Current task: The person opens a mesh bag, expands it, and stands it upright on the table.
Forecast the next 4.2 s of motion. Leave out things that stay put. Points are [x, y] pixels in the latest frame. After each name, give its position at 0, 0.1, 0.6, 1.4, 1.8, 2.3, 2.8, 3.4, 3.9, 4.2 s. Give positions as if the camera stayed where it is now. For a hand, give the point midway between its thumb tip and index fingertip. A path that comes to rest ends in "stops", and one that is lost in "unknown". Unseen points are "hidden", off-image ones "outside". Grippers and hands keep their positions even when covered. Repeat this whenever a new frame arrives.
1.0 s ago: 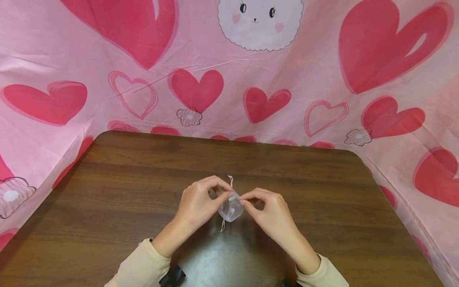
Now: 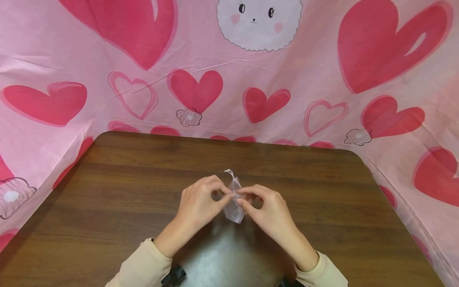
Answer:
left hand: [232, 198] [231, 197] [228, 193] [235, 197] [233, 201] [226, 195] [223, 194] [232, 203] [228, 202] [229, 200]
right hand: [238, 199] [237, 201] [244, 199] [244, 201] [243, 197] [238, 206] [243, 203] [247, 201] [245, 201] [244, 203]

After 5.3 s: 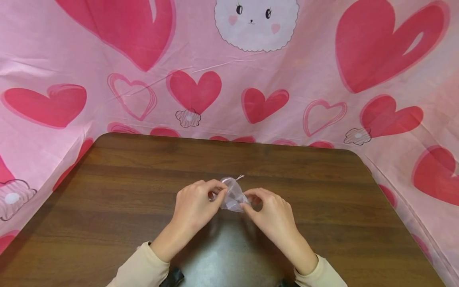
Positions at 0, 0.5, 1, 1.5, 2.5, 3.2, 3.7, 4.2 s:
small translucent white mesh drawstring bag: [234, 196] [238, 201] [236, 208] [233, 200] [237, 202] [234, 207] [231, 209] [233, 206]
left hand: [225, 192] [231, 196] [233, 200] [225, 197] [234, 201] [232, 199] [225, 198] [226, 197]

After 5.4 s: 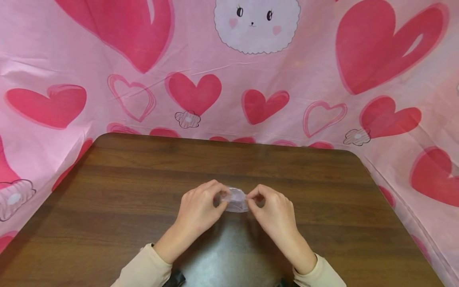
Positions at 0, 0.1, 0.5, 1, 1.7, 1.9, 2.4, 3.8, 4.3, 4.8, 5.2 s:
left hand: [228, 200] [232, 201] [229, 201] [226, 197] [229, 204] [228, 203] [225, 197] [228, 199] [225, 198] [222, 195] [220, 188]
right hand: [249, 202] [248, 201] [242, 201] [246, 200] [247, 201] [244, 201] [244, 204] [239, 204] [245, 202] [245, 201] [249, 200]

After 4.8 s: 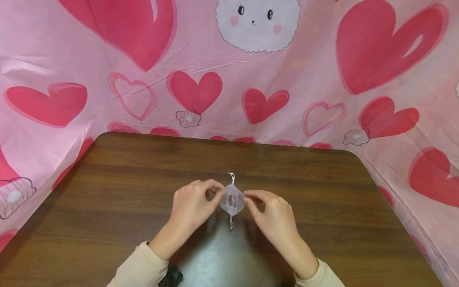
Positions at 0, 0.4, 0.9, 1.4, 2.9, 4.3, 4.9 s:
small translucent white mesh drawstring bag: [232, 200] [231, 192] [236, 185] [238, 183] [228, 207] [227, 214] [227, 214]
left hand: [222, 193] [220, 185] [223, 179] [220, 184] [215, 186] [222, 207] [226, 196]
right hand: [245, 199] [249, 197] [246, 197] [253, 193] [244, 204] [238, 208] [238, 207]

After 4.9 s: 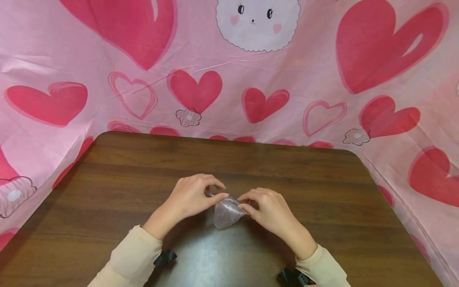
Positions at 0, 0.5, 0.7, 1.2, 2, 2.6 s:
small translucent white mesh drawstring bag: [227, 213] [227, 215] [228, 218] [230, 215] [232, 202] [230, 199]
left hand: [226, 195] [231, 203] [228, 207] [220, 207] [229, 188] [221, 188]
right hand: [238, 206] [239, 209] [240, 210] [242, 207] [240, 192] [243, 193]

